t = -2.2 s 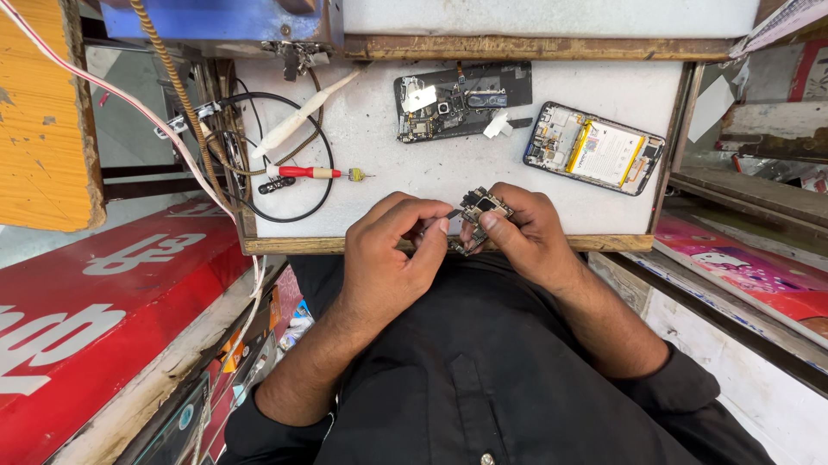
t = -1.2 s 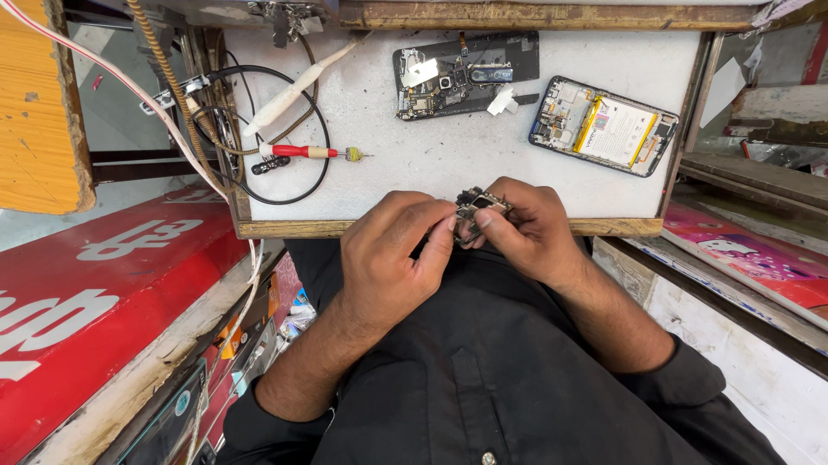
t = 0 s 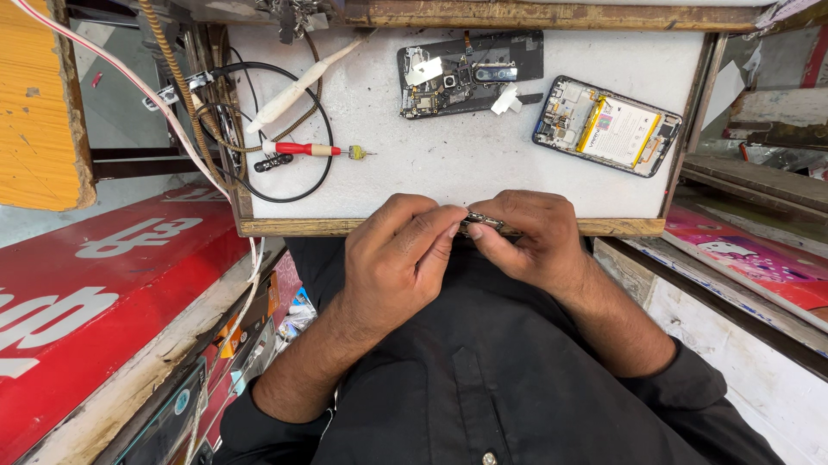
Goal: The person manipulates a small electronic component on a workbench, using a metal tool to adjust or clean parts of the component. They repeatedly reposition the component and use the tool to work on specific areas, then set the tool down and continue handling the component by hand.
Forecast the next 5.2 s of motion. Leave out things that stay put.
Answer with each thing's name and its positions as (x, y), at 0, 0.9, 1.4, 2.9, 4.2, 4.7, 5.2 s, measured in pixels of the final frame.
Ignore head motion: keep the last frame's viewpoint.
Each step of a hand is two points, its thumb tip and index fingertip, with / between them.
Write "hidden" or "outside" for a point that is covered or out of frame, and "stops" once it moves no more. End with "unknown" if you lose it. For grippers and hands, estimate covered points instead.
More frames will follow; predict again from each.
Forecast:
small phone circuit board: (486, 223) (479, 227) (480, 221) (484, 228) (474, 240) (481, 228) (485, 205)
left hand: (459, 223)/(458, 205) (448, 216)/(459, 205) (457, 209)/(464, 203) (456, 224)/(460, 211) (453, 228)/(453, 231) (455, 223)/(459, 213) (447, 208)/(449, 195)
right hand: (470, 228)/(471, 215) (469, 235)/(472, 222) (471, 232)/(473, 220) (466, 237)/(473, 224) (461, 254)/(468, 234) (467, 239)/(471, 225) (475, 210)/(478, 199)

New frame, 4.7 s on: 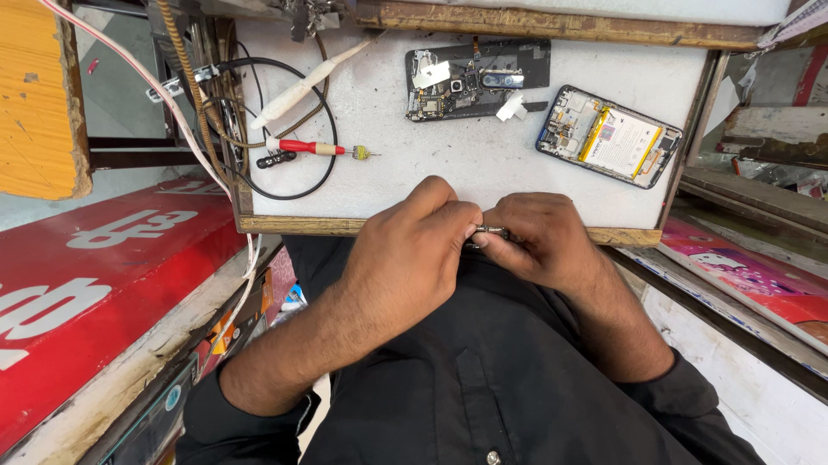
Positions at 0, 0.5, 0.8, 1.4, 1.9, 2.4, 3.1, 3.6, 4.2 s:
small phone circuit board: (489, 231) (494, 208) (484, 185) (482, 191) (480, 189) (491, 216) (499, 225) (494, 220) (500, 226)
left hand: (468, 226)/(472, 216) (460, 210)/(462, 198) (453, 191)/(453, 182) (448, 185)/(450, 187) (454, 188)/(451, 184) (460, 232)/(452, 222) (466, 245)/(469, 229) (467, 247)/(466, 224) (463, 241)/(467, 234)
right hand: (475, 242)/(479, 228) (484, 213)/(487, 202) (475, 192)/(472, 184) (464, 199)/(465, 188) (466, 198)/(467, 185) (484, 219)/(487, 207) (489, 233)/(491, 217) (480, 226)/(487, 211) (486, 236)/(487, 221)

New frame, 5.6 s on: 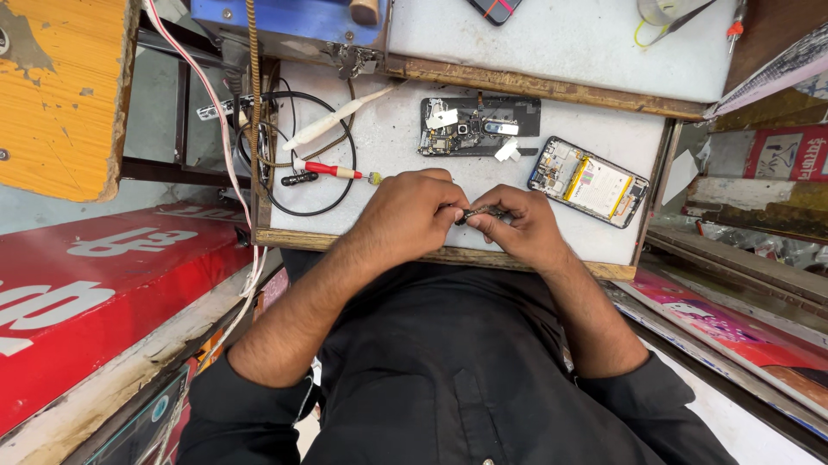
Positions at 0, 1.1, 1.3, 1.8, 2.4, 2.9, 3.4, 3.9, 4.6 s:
left hand: (457, 213)/(462, 212) (464, 218)/(465, 206) (464, 219)/(466, 206) (466, 213)/(472, 202) (473, 212)/(473, 206) (467, 219)/(471, 205) (463, 221)/(466, 215) (462, 223)/(466, 214) (461, 230)/(466, 211)

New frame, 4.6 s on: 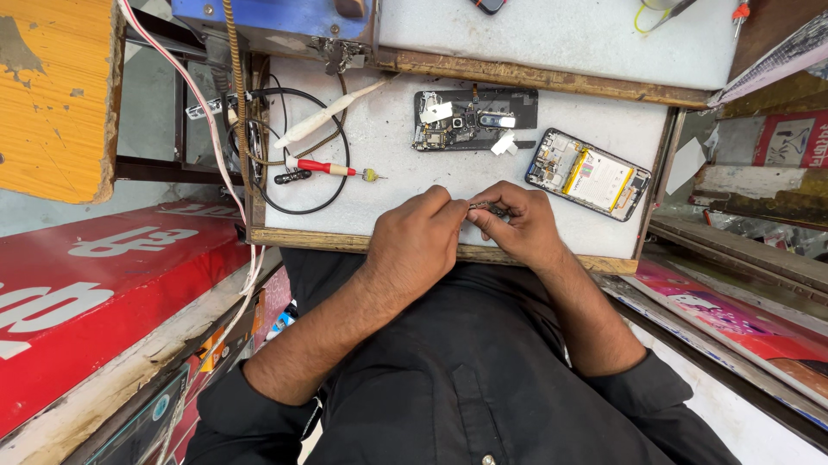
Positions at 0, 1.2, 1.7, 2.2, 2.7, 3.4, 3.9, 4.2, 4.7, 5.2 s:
thin metal blade tool: hidden (454, 204) (439, 230) hidden hidden hidden hidden hidden hidden hidden
left hand: (459, 223)/(463, 203) (463, 214)/(464, 208) (460, 218)/(464, 205) (459, 217)/(461, 206) (454, 222)/(460, 205) (455, 213)/(449, 216) (446, 209)/(454, 199) (458, 215)/(467, 197) (457, 213)/(465, 198) (452, 217)/(464, 200)

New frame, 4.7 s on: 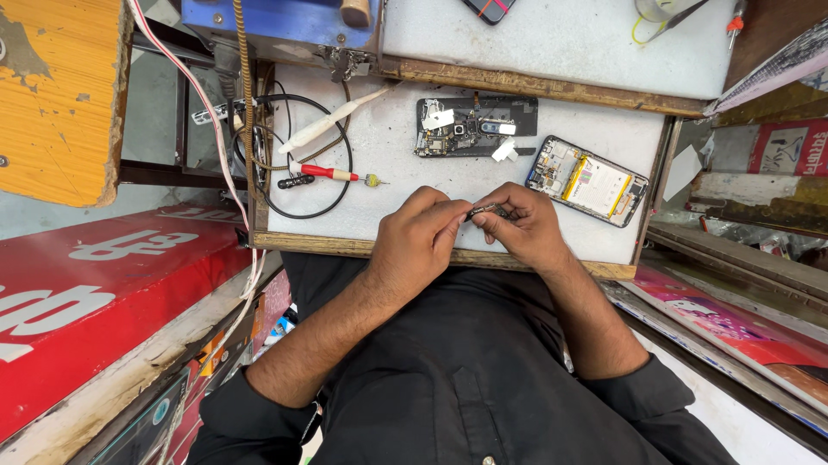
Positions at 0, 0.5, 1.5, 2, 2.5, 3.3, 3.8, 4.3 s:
thin metal blade tool: hidden hidden (442, 229) (442, 238) hidden hidden (459, 206) (442, 244)
right hand: (478, 218)/(480, 211) (476, 219)/(479, 213) (484, 215)/(485, 209) (483, 217)/(485, 208) (482, 216)/(484, 210) (493, 207)/(490, 194) (482, 206)/(488, 189) (492, 226)/(498, 205)

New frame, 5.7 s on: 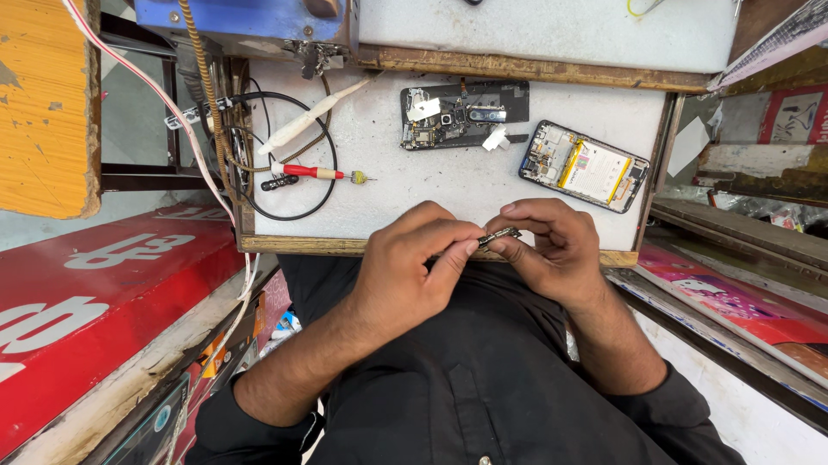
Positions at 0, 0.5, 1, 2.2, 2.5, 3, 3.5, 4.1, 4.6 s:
small phone circuit board: (498, 235) (499, 242) (498, 241) (502, 237) (501, 242) (498, 252) (485, 226) (467, 202) (458, 203)
thin metal blade tool: (433, 261) (434, 258) (435, 259) (441, 274) (435, 268) (439, 265) (447, 236) (455, 205) (417, 235)
left hand: (474, 244)/(477, 230) (479, 248)/(485, 237) (476, 250)/(481, 239) (478, 248)/(479, 235) (481, 251)/(485, 241) (479, 256)/(488, 252) (464, 233)/(468, 219) (454, 206)/(451, 199) (440, 213)/(439, 203)
right hand: (497, 243)/(505, 212) (501, 248)/(506, 215) (499, 248)/(502, 216) (499, 243)/(504, 215) (499, 249)/(502, 217) (498, 258)/(497, 222) (489, 233)/(497, 215) (470, 204)/(476, 194) (469, 204)/(473, 195)

